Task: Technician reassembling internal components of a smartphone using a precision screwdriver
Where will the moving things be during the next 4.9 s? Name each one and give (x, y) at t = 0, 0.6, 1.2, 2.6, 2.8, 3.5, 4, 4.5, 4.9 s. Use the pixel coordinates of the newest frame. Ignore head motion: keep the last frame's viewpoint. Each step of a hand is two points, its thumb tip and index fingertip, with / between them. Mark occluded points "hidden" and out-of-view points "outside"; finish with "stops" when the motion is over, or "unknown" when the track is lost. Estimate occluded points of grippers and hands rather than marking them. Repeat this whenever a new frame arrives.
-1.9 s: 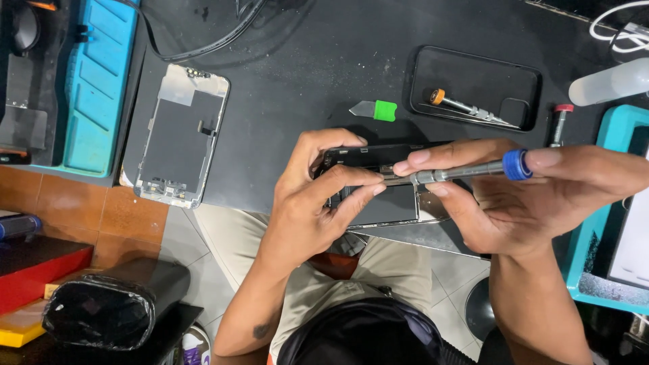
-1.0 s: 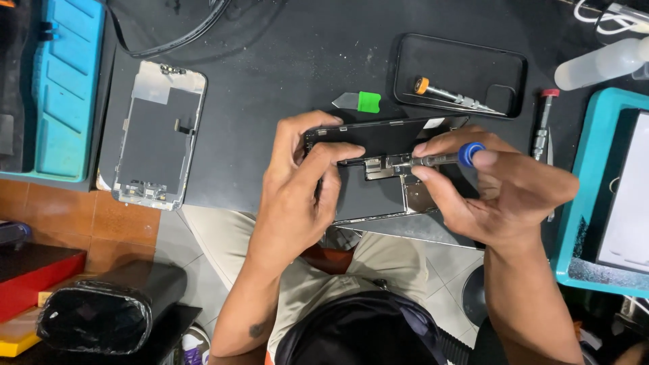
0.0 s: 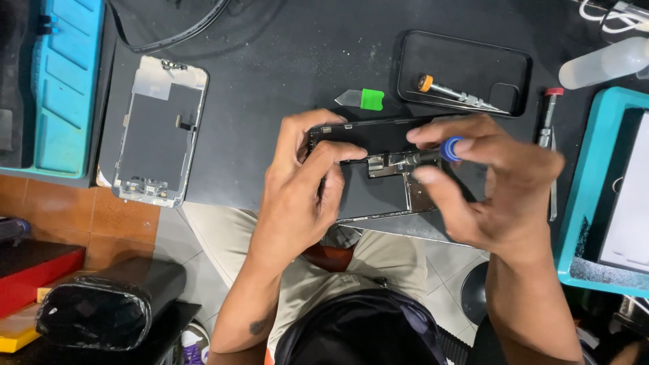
blue-capped precision screwdriver: (426, 156) (434, 158) (440, 158) (463, 173) (449, 172) (396, 214) stops
left hand: (328, 157)/(361, 152) (329, 159)/(362, 156) (329, 160)/(361, 158) (360, 177)/(357, 161) (360, 174)/(356, 166) (350, 164)/(351, 160) stops
right hand: (414, 172)/(450, 144) (418, 165)/(469, 168) (435, 167)/(479, 138) (460, 179)/(525, 146) (450, 181)/(540, 149) (362, 222)/(382, 173) stops

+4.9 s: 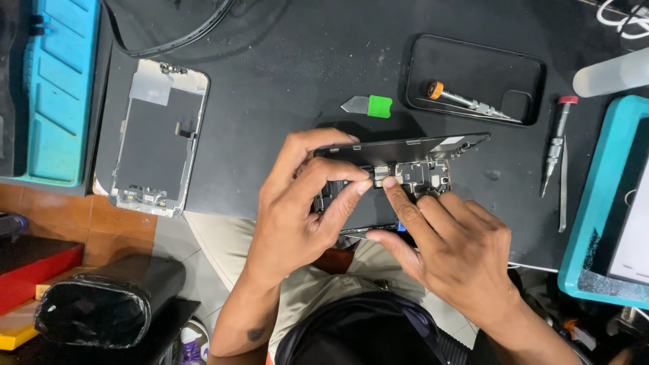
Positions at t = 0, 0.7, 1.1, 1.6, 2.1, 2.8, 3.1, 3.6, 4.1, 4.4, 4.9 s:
blue-capped precision screwdriver: (402, 226) (491, 238) (503, 225) (469, 212) (466, 211) (467, 211) (469, 210) (468, 211) (463, 210) (434, 210) (427, 208)
left hand: (364, 182)/(362, 176) (367, 186)/(368, 181) (371, 190)/(372, 185) (371, 192)/(372, 185) (371, 192)/(373, 183) (369, 190)/(373, 183) (371, 191)/(373, 184) (372, 191)/(372, 182) (371, 192)/(363, 172) (339, 180)/(354, 177) (331, 183)/(351, 179)
right hand: (370, 234)/(390, 180) (474, 239)/(462, 212) (468, 231)/(527, 206) (491, 245)/(446, 201) (441, 234)/(476, 200) (519, 216)/(435, 194) (445, 226)/(535, 213) (434, 212)/(539, 203) (443, 209)/(554, 218) (415, 205)/(477, 213) (412, 203)/(464, 212)

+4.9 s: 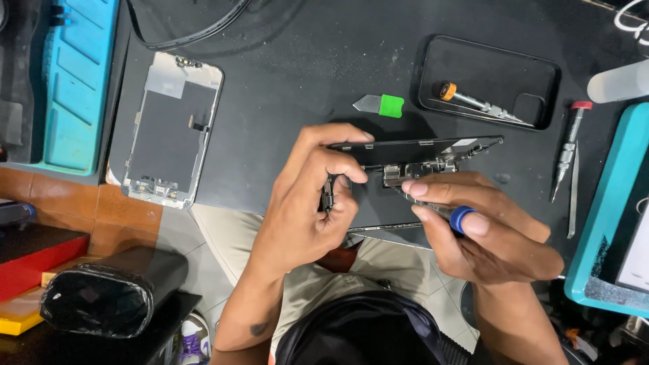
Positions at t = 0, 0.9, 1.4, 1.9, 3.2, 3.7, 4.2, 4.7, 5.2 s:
black smartphone with loose screen: (391, 188) (390, 189) (388, 192) (389, 193) (386, 204) (386, 203) (390, 197) stops
blue-capped precision screwdriver: (436, 208) (431, 205) (422, 189) (420, 192) (405, 12) (494, 39) (475, 177) (476, 188) (475, 192)
left hand: (340, 180)/(360, 177) (336, 183)/(359, 180) (334, 182)/(356, 182) (335, 181)/(358, 184) (337, 191)/(365, 205) (361, 196)/(376, 189) (380, 192)/(378, 178) stops
right hand: (420, 203)/(474, 212) (415, 206)/(465, 208) (402, 202)/(458, 201) (415, 204)/(457, 206) (390, 25)/outside (474, 28)/outside (452, 173)/(578, 169) (452, 185)/(581, 185) (449, 194)/(563, 191)

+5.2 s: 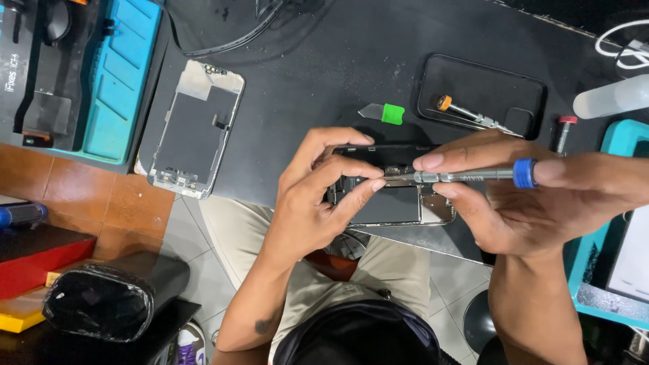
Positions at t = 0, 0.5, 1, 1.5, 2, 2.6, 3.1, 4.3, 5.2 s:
blue-capped precision screwdriver: (461, 176) (460, 181) (459, 178) (460, 180) (471, 185) (460, 183) (448, 185) (456, 180) (552, 187)
left hand: (378, 180)/(379, 173) (379, 181)/(377, 174) (379, 180)/(378, 172) (380, 180)/(379, 173) (346, 169)/(364, 168) (343, 172)/(361, 173) (341, 172)/(359, 173) (343, 170)/(357, 175) (390, 198)/(378, 168)
right hand: (441, 184)/(529, 167) (443, 196)/(466, 164) (456, 190)/(496, 174) (435, 189)/(516, 163) (455, 195)/(514, 182) (441, 197)/(497, 180) (419, 193)/(474, 185) (428, 186)/(493, 188) (524, 194)/(618, 189)

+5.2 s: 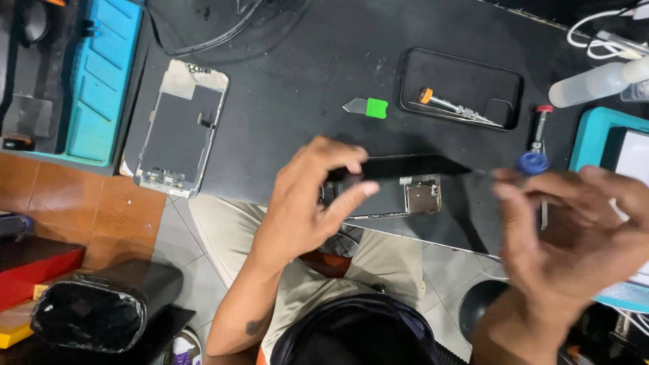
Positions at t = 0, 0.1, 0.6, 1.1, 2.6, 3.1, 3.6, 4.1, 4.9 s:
black smartphone with loose screen: (383, 186) (387, 186) (392, 190) (404, 192) (424, 235) (429, 221) (441, 220) (417, 246) (412, 241)
blue-capped precision screwdriver: (527, 170) (552, 179) (551, 191) (547, 197) stops
left hand: (375, 188)/(362, 159) (379, 211)/(360, 198) (377, 224)/(381, 172) (397, 234)/(381, 168) (414, 254)/(372, 164) (408, 266)/(416, 172) (416, 230)/(430, 166) (407, 259)/(414, 192) (406, 250)/(393, 186)
right hand: (504, 180)/(587, 169) (538, 184)/(570, 184) (540, 200)/(563, 189) (421, 284)/(450, 225) (454, 296)/(445, 217) (433, 252)/(460, 194) (463, 256)/(549, 239) (443, 270)/(483, 272) (426, 264)/(457, 270)

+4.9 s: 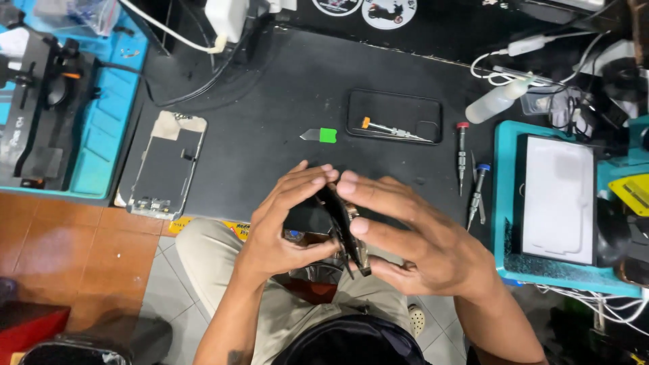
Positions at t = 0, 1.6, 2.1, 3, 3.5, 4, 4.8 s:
black smartphone with loose screen: (343, 223) (310, 204) (308, 203) (312, 209) (326, 218) (347, 240) (346, 243)
small red-handled cutters: hidden hidden hidden (463, 223) (428, 273) (385, 287) (377, 295)
left hand: (347, 237)/(323, 182) (337, 233)/(303, 170) (336, 232)/(302, 170) (345, 237)/(301, 172) (337, 226)/(301, 180) (348, 239)/(317, 202) (346, 251)/(321, 207)

